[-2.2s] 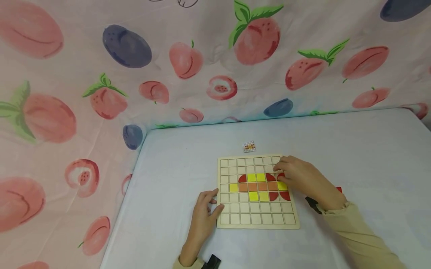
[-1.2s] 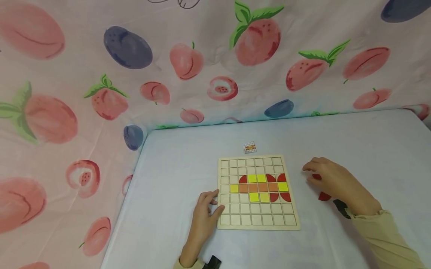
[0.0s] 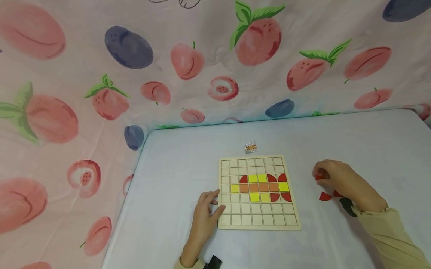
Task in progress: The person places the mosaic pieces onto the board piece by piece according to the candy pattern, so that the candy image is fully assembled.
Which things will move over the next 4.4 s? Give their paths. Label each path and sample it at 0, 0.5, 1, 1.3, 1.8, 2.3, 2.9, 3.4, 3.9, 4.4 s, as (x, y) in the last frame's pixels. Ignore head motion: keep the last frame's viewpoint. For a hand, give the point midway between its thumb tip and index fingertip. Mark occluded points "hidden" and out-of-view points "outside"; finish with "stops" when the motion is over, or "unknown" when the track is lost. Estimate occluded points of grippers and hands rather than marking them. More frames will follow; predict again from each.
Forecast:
red quarter-circle mosaic piece: (319, 176) (311, 177) (296, 181) (285, 181) (274, 181) (261, 184) (246, 189) (245, 195) stops
right hand: (315, 182) (308, 183) (294, 181) (285, 181) (273, 183) (260, 183) (246, 190) (242, 196) (242, 197) (243, 200)

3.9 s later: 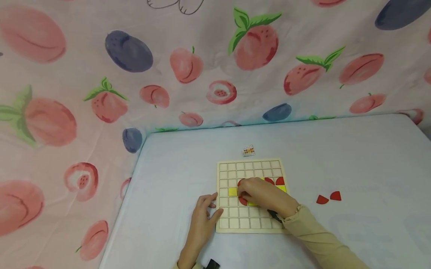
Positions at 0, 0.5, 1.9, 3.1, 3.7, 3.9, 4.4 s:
red quarter-circle mosaic piece: (323, 200) (323, 200) (323, 200) (323, 200) (319, 199) (319, 198) (308, 193)
right hand: (241, 200) (241, 203) (286, 192) (315, 198) (317, 201) (316, 201) (305, 196)

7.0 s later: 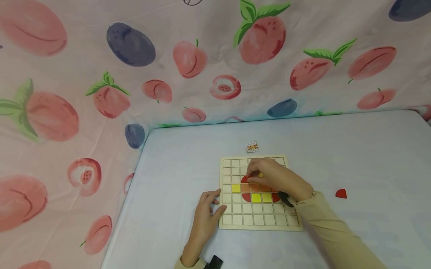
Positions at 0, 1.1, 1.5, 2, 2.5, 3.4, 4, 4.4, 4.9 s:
red quarter-circle mosaic piece: (251, 179) (241, 179) (239, 177) (235, 180) stops
right hand: (249, 182) (239, 179) (238, 179) (235, 178) (234, 178) (233, 179) (243, 172) (262, 172) (285, 176)

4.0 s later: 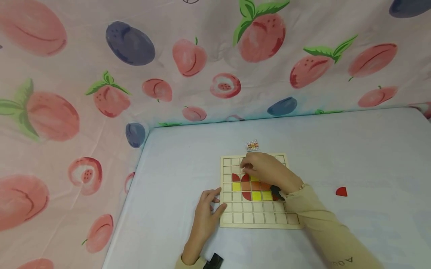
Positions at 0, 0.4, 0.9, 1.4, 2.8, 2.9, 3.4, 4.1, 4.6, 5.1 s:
red quarter-circle mosaic piece: (341, 191) (341, 191) (341, 191) (341, 191) (341, 191) (341, 191) (340, 190) (330, 185) (317, 180) (306, 181)
right hand: (243, 170) (262, 171) (285, 175) (302, 178) (334, 193) (334, 193) (337, 192) (327, 190) (315, 184) (303, 187)

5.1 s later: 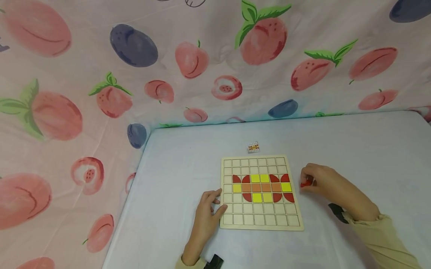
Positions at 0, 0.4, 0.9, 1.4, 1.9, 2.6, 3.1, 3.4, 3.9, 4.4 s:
red quarter-circle mosaic piece: (306, 183) (295, 183) (277, 184) (265, 188) (255, 189) (241, 197) (237, 198) stops
right hand: (303, 189) (293, 188) (276, 189) (262, 193) (253, 194) (240, 194) (237, 194) stops

